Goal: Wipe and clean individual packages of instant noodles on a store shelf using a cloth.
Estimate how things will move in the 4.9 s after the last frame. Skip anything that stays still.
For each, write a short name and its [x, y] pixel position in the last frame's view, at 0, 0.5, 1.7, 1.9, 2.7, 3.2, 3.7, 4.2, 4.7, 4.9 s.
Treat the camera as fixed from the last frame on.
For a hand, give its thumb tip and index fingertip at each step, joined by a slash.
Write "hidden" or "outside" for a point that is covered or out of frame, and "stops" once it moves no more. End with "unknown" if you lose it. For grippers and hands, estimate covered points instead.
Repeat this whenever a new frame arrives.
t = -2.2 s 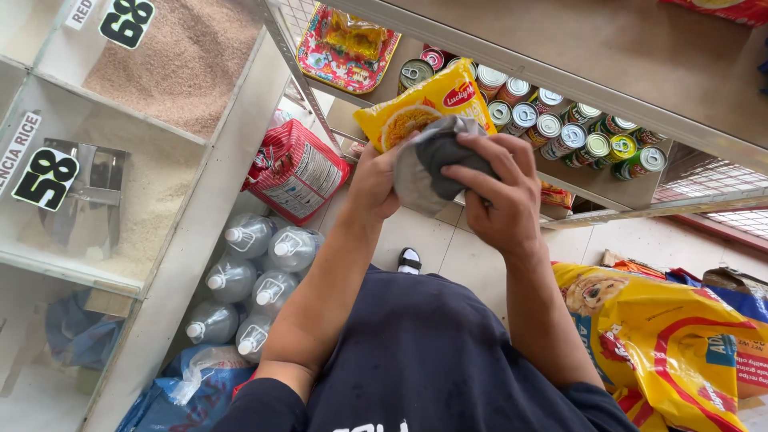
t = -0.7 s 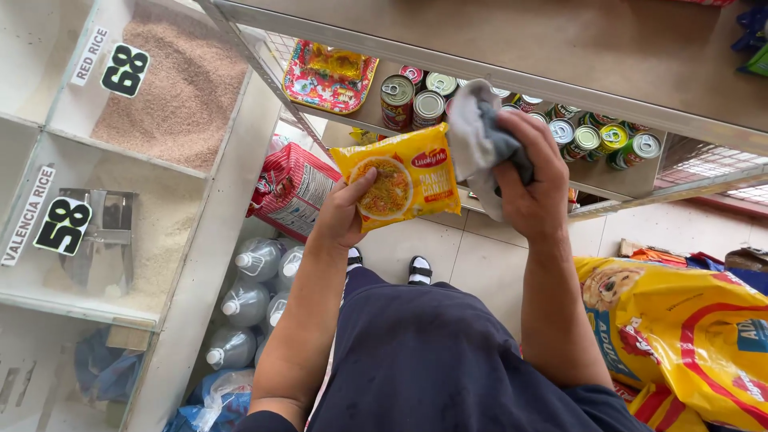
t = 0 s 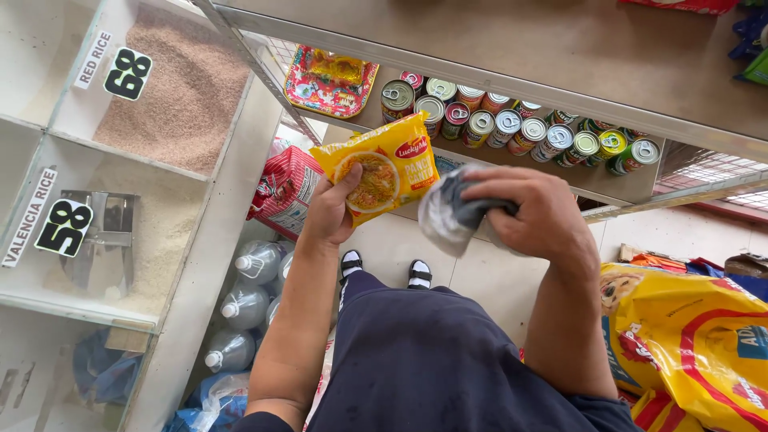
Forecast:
yellow instant noodle packet: [378, 169] [372, 148] [391, 146] [385, 145] [405, 184] [404, 185] [373, 173] [398, 185] stops
grey and white cloth: [458, 209] [454, 208] [413, 197] [483, 147] [483, 149] [471, 149] [524, 157] [468, 151] [482, 129] [450, 192]
left hand: [356, 171]/[359, 156] [341, 147]/[350, 140] [359, 152]/[371, 142] [355, 149]/[364, 138] [391, 208]/[402, 163] [396, 208]/[402, 163] [345, 173]/[355, 158] [368, 163]/[399, 169] [362, 166]/[394, 170] [367, 169]/[393, 171]
right hand: [495, 202]/[468, 190] [491, 212]/[462, 195] [448, 201]/[417, 202] [501, 175]/[483, 152] [504, 173]/[486, 143] [499, 179]/[479, 150] [535, 168]/[529, 138] [494, 170]/[468, 159] [504, 157]/[484, 139] [485, 191]/[462, 189]

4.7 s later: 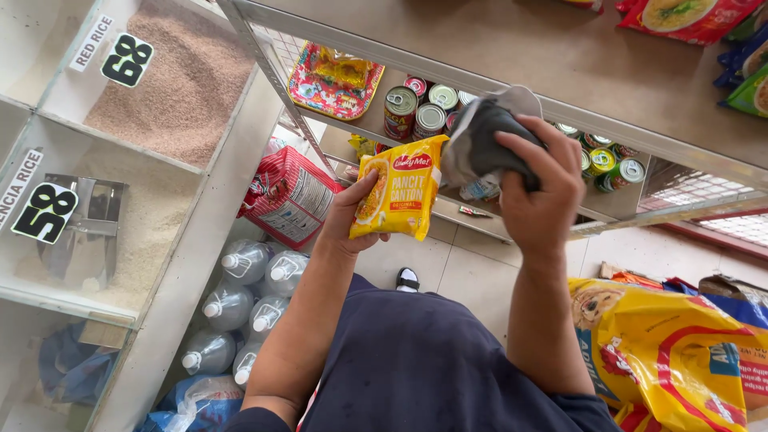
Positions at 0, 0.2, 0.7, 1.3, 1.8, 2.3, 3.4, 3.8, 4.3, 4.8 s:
yellow instant noodle packet: [398, 190] [397, 190] [401, 166] [409, 161] [416, 175] [401, 187] [455, 202] [453, 186] [425, 181] [407, 171]
grey and white cloth: [490, 138] [457, 195] [492, 163] [468, 181] [488, 166] [465, 152] [478, 140] [510, 146] [497, 168] [485, 172]
left hand: [367, 168]/[397, 173] [372, 171]/[396, 175] [396, 202]/[383, 154] [409, 188]/[384, 137] [408, 193]/[411, 145] [395, 193]/[404, 154] [437, 207]/[464, 202] [406, 191]/[410, 161] [406, 202]/[404, 170] [383, 187]/[372, 159]
right hand: [509, 166]/[492, 147] [489, 197]/[469, 193] [502, 176]/[509, 144] [458, 194]/[463, 170] [480, 185]/[485, 154] [484, 176]/[458, 166] [486, 200]/[471, 190] [499, 187]/[484, 178] [480, 190]/[486, 159] [473, 195]/[478, 163]

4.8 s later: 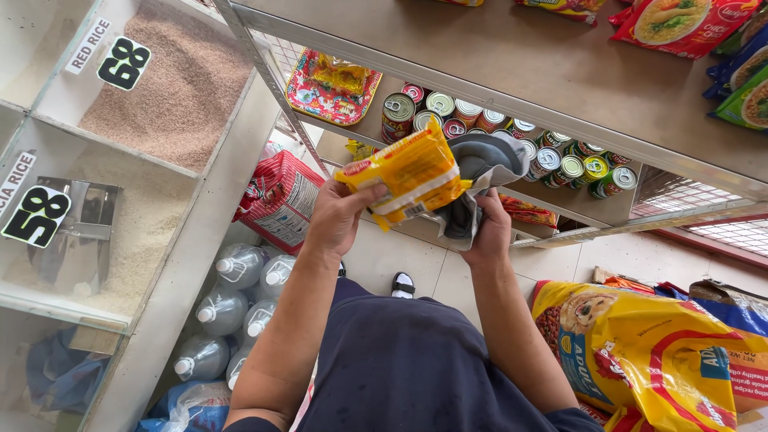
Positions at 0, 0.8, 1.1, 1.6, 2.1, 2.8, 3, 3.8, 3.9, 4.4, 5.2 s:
yellow instant noodle packet: [406, 176] [381, 199] [411, 206] [385, 204] [404, 169] [410, 183] [391, 170] [389, 158] [388, 152] [396, 138] [386, 136]
grey and white cloth: [482, 178] [419, 186] [411, 188] [424, 186] [543, 170] [465, 157] [420, 173] [516, 153] [509, 155] [396, 185] [387, 194]
left hand: [382, 192]/[371, 163] [409, 213]/[400, 182] [408, 214]/[397, 186] [414, 213]/[401, 181] [399, 196]/[384, 163] [423, 210]/[407, 177] [423, 208]/[418, 163] [392, 185]/[371, 155] [388, 181]/[370, 154] [357, 162]/[380, 153] [336, 159]/[371, 154]
right hand: [471, 200]/[476, 169] [447, 201]/[421, 190] [451, 196]/[419, 189] [459, 195]/[429, 184] [555, 187]/[550, 158] [485, 174]/[455, 163] [451, 187]/[423, 181] [541, 177]/[526, 141] [529, 182]/[518, 144] [422, 201]/[393, 206] [418, 203]/[387, 211]

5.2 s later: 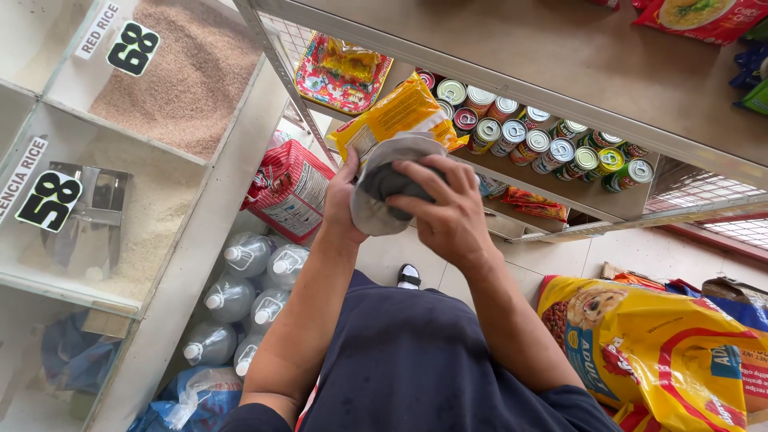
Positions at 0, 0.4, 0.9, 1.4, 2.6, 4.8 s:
yellow instant noodle packet: [394, 122] [384, 139] [386, 160] [403, 172] [453, 196] outside
grey and white cloth: [394, 181] [498, 131] [450, 145] [480, 136] [495, 151] hidden
left hand: [341, 146]/[378, 141] [332, 145]/[360, 131] [375, 182]/[368, 155] [393, 198]/[383, 165] [411, 196]/[409, 157] outside
right hand: [426, 190]/[393, 199] [516, 162]/[516, 108] [484, 165]/[453, 138] [498, 162]/[482, 126] [495, 195]/[487, 180] unknown

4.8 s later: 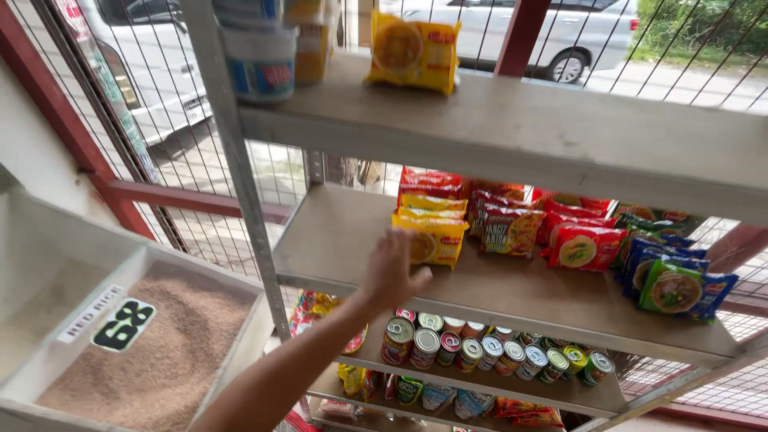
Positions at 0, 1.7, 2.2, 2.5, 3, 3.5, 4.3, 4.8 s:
yellow instant noodle packet: [413, 53] hidden [385, 372] [384, 394] outside outside [450, 378] [440, 416]
grey and white cloth: hidden hidden outside [446, 404] outside outside [453, 403] [472, 386]

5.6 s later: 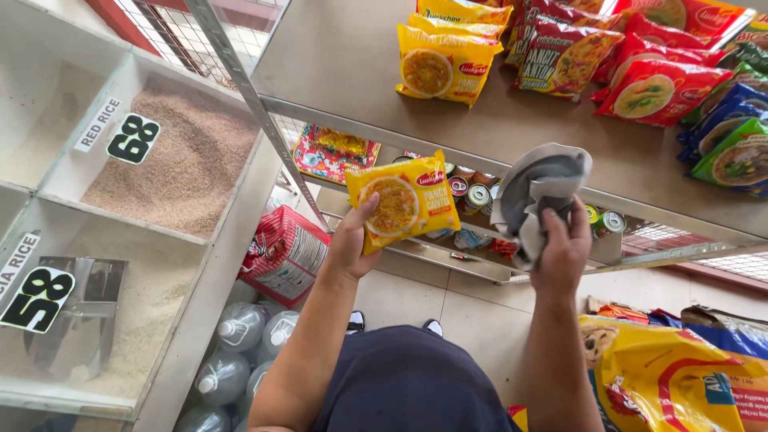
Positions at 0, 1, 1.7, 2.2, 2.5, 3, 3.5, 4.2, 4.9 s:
yellow instant noodle packet: [403, 202] [407, 199] [407, 204] [418, 230] [400, 225] [382, 207] [414, 215] [400, 220] [397, 191]
grey and white cloth: [540, 198] [451, 218] [521, 202] [480, 189] [466, 195] [498, 193] [398, 201] [451, 175] [483, 206]
left hand: [374, 197]/[383, 186] [382, 196]/[391, 192] [394, 209]/[389, 193] [415, 251]/[413, 229] [401, 240]/[396, 212] [377, 217]/[366, 195] [399, 216]/[397, 195] [415, 235]/[407, 207] [376, 195]/[378, 187]
right hand: [546, 212]/[565, 186] [467, 242]/[440, 251] [528, 211]/[530, 186] [506, 211]/[490, 175] [491, 214]/[484, 175] [508, 211]/[524, 168] [406, 226]/[404, 195] [455, 203]/[461, 169] [483, 229]/[496, 193]

